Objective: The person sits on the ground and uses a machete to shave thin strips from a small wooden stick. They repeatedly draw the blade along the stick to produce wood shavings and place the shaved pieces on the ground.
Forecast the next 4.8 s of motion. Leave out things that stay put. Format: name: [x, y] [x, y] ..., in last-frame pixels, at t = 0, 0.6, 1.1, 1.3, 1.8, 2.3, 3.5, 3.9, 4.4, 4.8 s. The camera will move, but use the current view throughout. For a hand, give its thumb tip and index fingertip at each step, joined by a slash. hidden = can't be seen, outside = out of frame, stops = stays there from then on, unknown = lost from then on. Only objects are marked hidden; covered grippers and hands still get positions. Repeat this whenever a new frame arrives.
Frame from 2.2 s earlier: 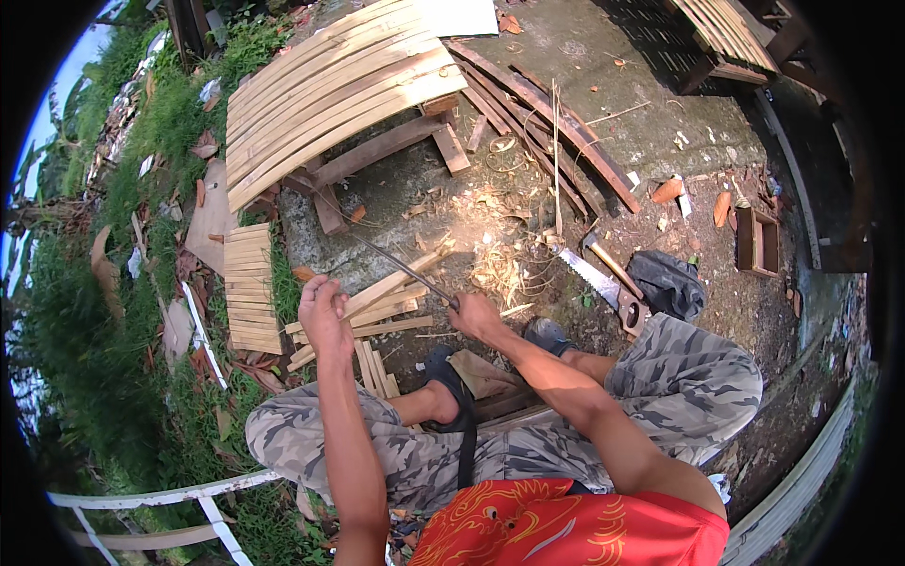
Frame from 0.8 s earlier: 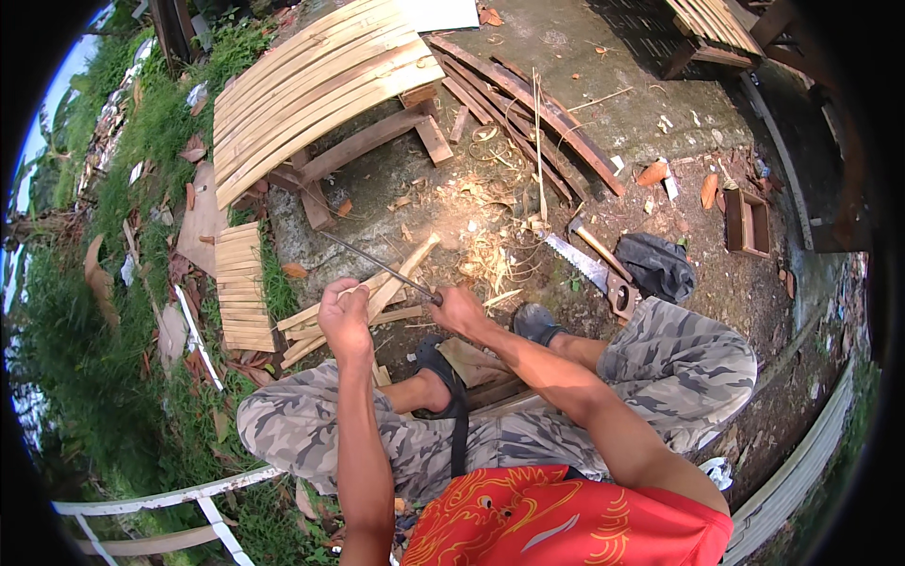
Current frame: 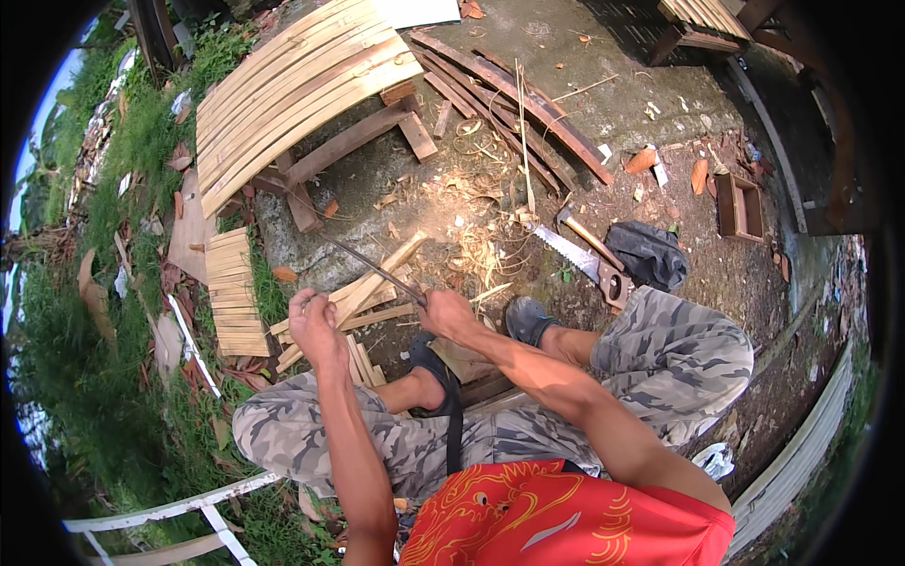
machete: [378, 269] [358, 289] [376, 273] [377, 271] [356, 289] [415, 256] [407, 266] [448, 253] [442, 237] [441, 256]
pale bamboo stick: [378, 276] [376, 270] [375, 271] [373, 271] [375, 269] [372, 272] [373, 273] [375, 269] [367, 228] [369, 240]
left hand: [327, 297]/[314, 292] [317, 290]/[305, 286] [320, 287]/[307, 282] [313, 286]/[303, 282] [314, 285]/[303, 280] [313, 288]/[300, 282] [314, 288]/[303, 284] [313, 283]/[303, 279] [320, 180]/[315, 176] [337, 201]/[328, 193]
right hand: [423, 310]/[431, 309] [427, 319]/[434, 310] [431, 301]/[439, 296] [426, 308]/[435, 302] [427, 305]/[432, 301] [447, 297]/[455, 293] [452, 291]/[463, 288] [470, 289]/[478, 289] [458, 278]/[472, 282] [460, 287]/[470, 295]

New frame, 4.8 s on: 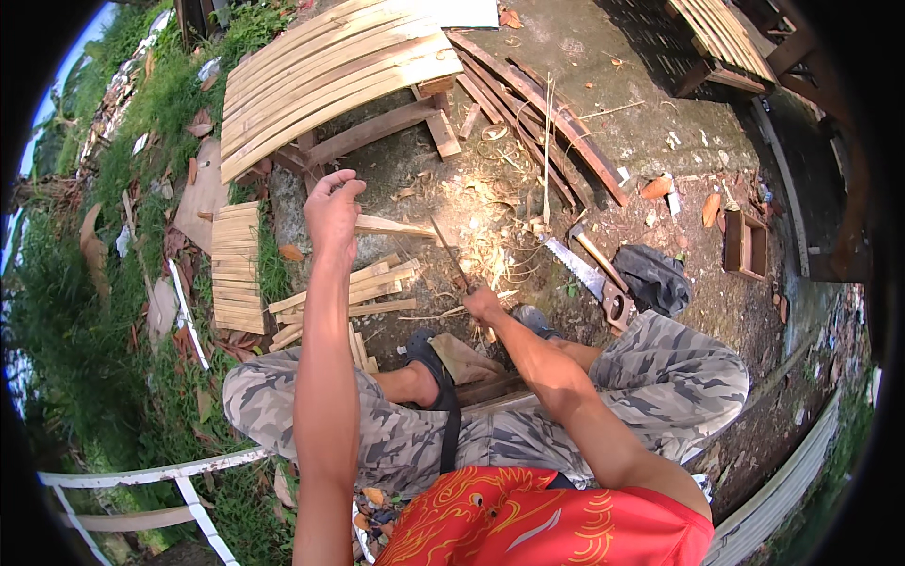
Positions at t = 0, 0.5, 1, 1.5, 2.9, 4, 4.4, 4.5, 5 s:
machete: [451, 255] [450, 255] [440, 241] [414, 250] [431, 256] [579, 128] [624, 126] [633, 125] [602, 136]
pale bamboo stick: [389, 226] [388, 250] [378, 263] [378, 261] [376, 260] [415, 216] [424, 228] [417, 234] [365, 245]
left hand: [362, 183]/[354, 174] [364, 228]/[354, 216] [338, 259]/[329, 248] [340, 259]/[328, 246] [316, 268]/[306, 259] [276, 268]/[278, 267] [251, 290]/[267, 262] [239, 295]/[256, 263] [198, 346]/[198, 310]
right hand: [467, 288]/[475, 297] [459, 290]/[465, 299] [454, 283]/[460, 286] [440, 286]/[447, 286] [452, 295]/[458, 296] [547, 159]/[537, 155] [573, 164]/[571, 160] [577, 170]/[573, 163] [546, 181]/[538, 169]

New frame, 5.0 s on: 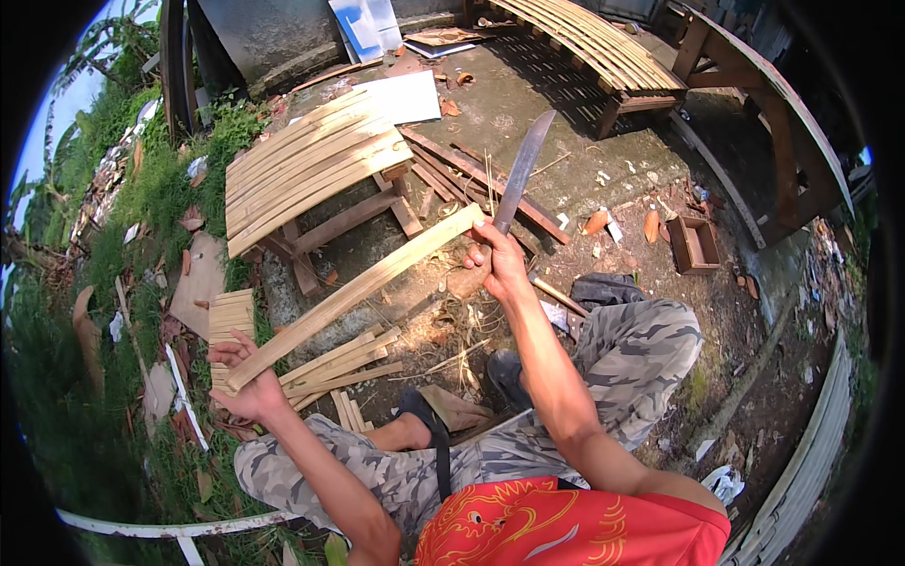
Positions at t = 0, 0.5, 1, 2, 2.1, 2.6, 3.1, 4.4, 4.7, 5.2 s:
machete: [516, 181] [483, 273] [450, 300] [432, 286] [435, 305] [427, 293] [424, 276] [405, 307] [409, 310] [422, 325]
pale bamboo stick: [353, 290] [356, 288] [386, 285] [379, 289] [380, 289] [374, 291] [375, 290] [384, 283] [381, 286] [378, 293]
left hand: [211, 388]/[215, 352] [287, 296]/[319, 298] [348, 279]/[365, 284] [351, 293]/[366, 300] [353, 295]/[368, 301] [342, 307]/[361, 309] [345, 305]/[365, 308] [357, 297]/[374, 302] [340, 304]/[359, 307] [325, 312]/[347, 313]
right hand: [481, 225]/[476, 219] [469, 300]/[468, 313] [461, 336]/[468, 346] [443, 332]/[451, 337] [447, 340]/[455, 345] [440, 332]/[451, 339] [437, 322]/[444, 331] [434, 340]/[440, 341] [429, 339]/[435, 339] [440, 350]/[447, 351]

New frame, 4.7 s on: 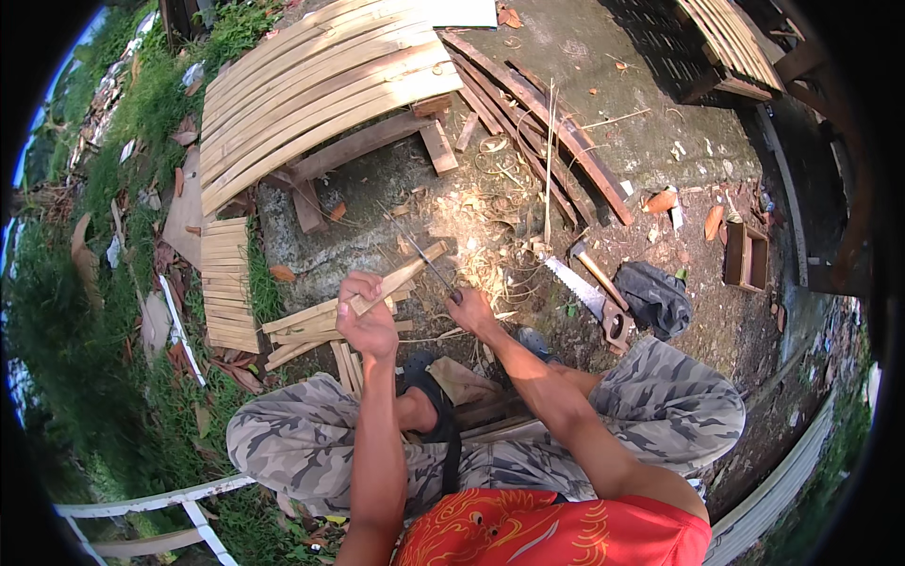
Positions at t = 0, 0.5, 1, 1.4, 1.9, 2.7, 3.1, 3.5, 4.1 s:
machete: [430, 263] [442, 280] [387, 265] [395, 268] [429, 282] [462, 275] [467, 279] [460, 229] [467, 210]
pale bamboo stick: [400, 276] [395, 280] [399, 278] [399, 280] [407, 283] [405, 282] [398, 287] [399, 254] [421, 274]
left hand: [342, 302]/[369, 299] [323, 307]/[352, 302] [323, 313]/[348, 307] [324, 311]/[349, 305] [334, 310]/[362, 300] [327, 303]/[353, 295] [318, 297]/[344, 289] [331, 225]/[353, 233] [373, 269]/[395, 269]
right hand: [448, 303]/[455, 301] [459, 314]/[466, 313] [445, 315]/[452, 310] [452, 316]/[456, 312] [449, 322]/[454, 317] [469, 325]/[475, 327] [475, 326]/[481, 331] [467, 288]/[475, 296] [466, 283]/[466, 283]

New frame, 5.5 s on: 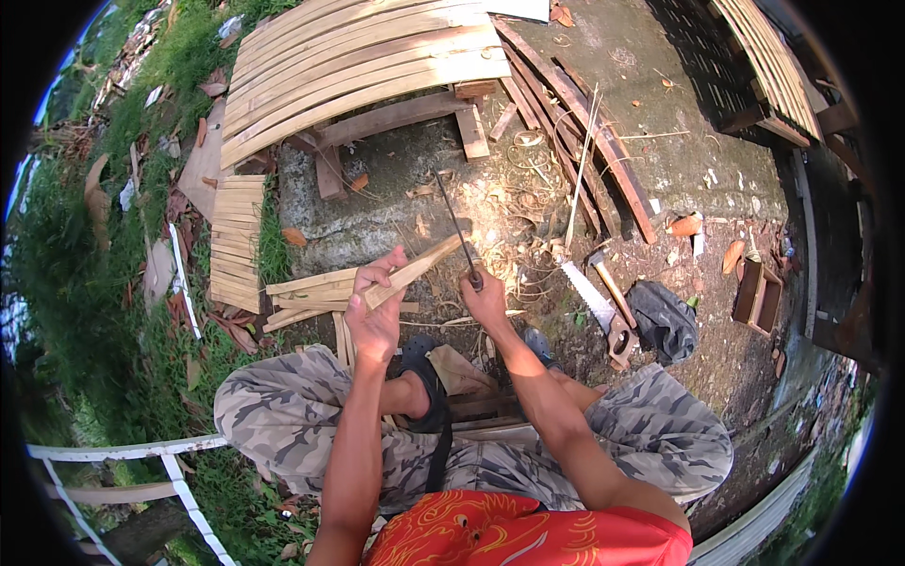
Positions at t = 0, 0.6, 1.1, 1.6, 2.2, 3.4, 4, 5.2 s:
machete: [458, 231] [469, 260] [468, 258] [434, 258] [462, 265] [482, 257] [455, 244] [439, 246]
pale bamboo stick: [413, 269] [425, 269] [422, 272] [427, 268] [421, 271] [429, 244] [421, 248] [427, 258]
left hand: [352, 291]/[384, 285] [344, 291]/[377, 286] [340, 300]/[369, 298] [343, 298]/[372, 295] [339, 303]/[369, 298] [348, 245]/[377, 251] [335, 268]/[365, 271] [356, 261]/[379, 260]
right hand: [463, 283]/[470, 285] [467, 298]/[473, 300] [469, 301]/[477, 306] [461, 308]/[466, 304] [466, 302]/[471, 313] [472, 283]/[487, 294] [480, 294]/[489, 298] [460, 305]/[471, 309]

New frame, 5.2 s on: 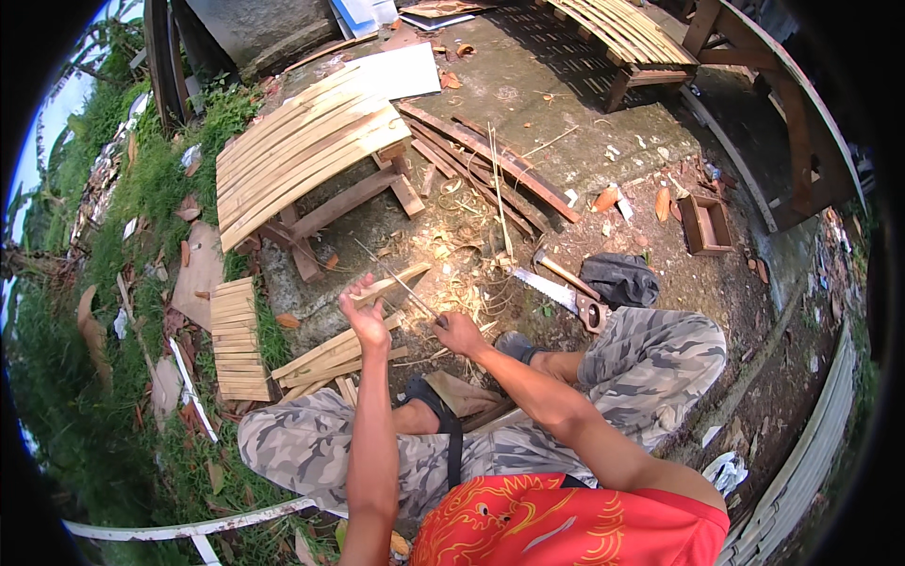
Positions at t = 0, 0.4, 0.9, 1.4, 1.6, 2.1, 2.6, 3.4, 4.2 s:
machete: [404, 286] [435, 295] [453, 291] [380, 284] [407, 280] [409, 289] [405, 293] [455, 296] [438, 254]
pale bamboo stick: [392, 282] [395, 294] [397, 293] [394, 287] [395, 289] [380, 292] [377, 290] [392, 283] [398, 257]
left hand: [339, 295]/[357, 294] [351, 314]/[370, 306] [356, 312]/[370, 295] [344, 306]/[365, 301] [340, 310]/[361, 305] [315, 318]/[340, 311] [307, 319]/[335, 313] [341, 305]/[359, 297] [360, 252]/[376, 253]
right hand: [436, 328]/[447, 331] [461, 322]/[472, 326] [467, 327]/[479, 333] [427, 324]/[437, 326] [434, 319]/[441, 322] [445, 318]/[451, 318] [448, 323]/[459, 320] [470, 324]/[479, 323] [459, 302]/[466, 309]

